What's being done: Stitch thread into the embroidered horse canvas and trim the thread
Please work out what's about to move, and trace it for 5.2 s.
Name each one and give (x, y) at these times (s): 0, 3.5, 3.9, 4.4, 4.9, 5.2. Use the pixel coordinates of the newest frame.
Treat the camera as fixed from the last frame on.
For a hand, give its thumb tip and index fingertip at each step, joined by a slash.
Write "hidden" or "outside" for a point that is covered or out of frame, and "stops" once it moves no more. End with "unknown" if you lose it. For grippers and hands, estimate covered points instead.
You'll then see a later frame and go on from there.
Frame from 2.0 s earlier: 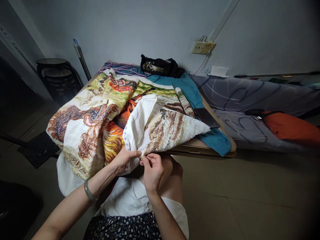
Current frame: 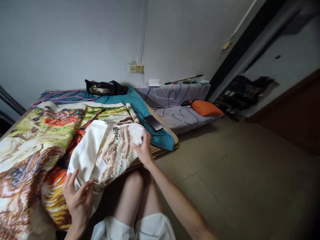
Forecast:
embroidered horse canvas: (70, 152) (92, 161) (74, 158) (66, 152) (71, 151) (73, 152)
red-handled thread snips: hidden hidden (147, 168) (122, 175) (118, 186) (118, 190)
left hand: (92, 183)/(93, 181) (82, 158)/(82, 151) (111, 181)/(107, 175) (98, 179)/(100, 179) (106, 182)/(104, 179) (104, 185)/(108, 177)

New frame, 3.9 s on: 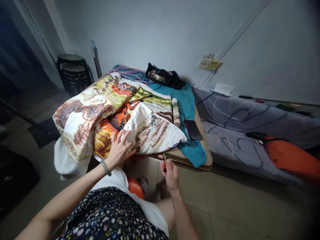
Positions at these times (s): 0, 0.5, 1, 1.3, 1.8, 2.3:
embroidered horse canvas: (120, 120) (116, 113) (118, 115) (119, 116) (122, 116) (122, 115)
red-handled thread snips: (165, 162) (143, 152) (135, 157) (134, 160) (136, 157) (134, 154)
left hand: (134, 151)/(133, 144) (126, 143)/(127, 144) (129, 148)/(129, 146) (127, 149)/(132, 147) (126, 150)/(129, 148) (129, 149)/(132, 148)
right hand: (166, 159)/(159, 158) (139, 152)/(141, 149) (133, 159)/(134, 158) (132, 160)/(133, 158) (133, 159)/(135, 157) (131, 156)/(133, 155)

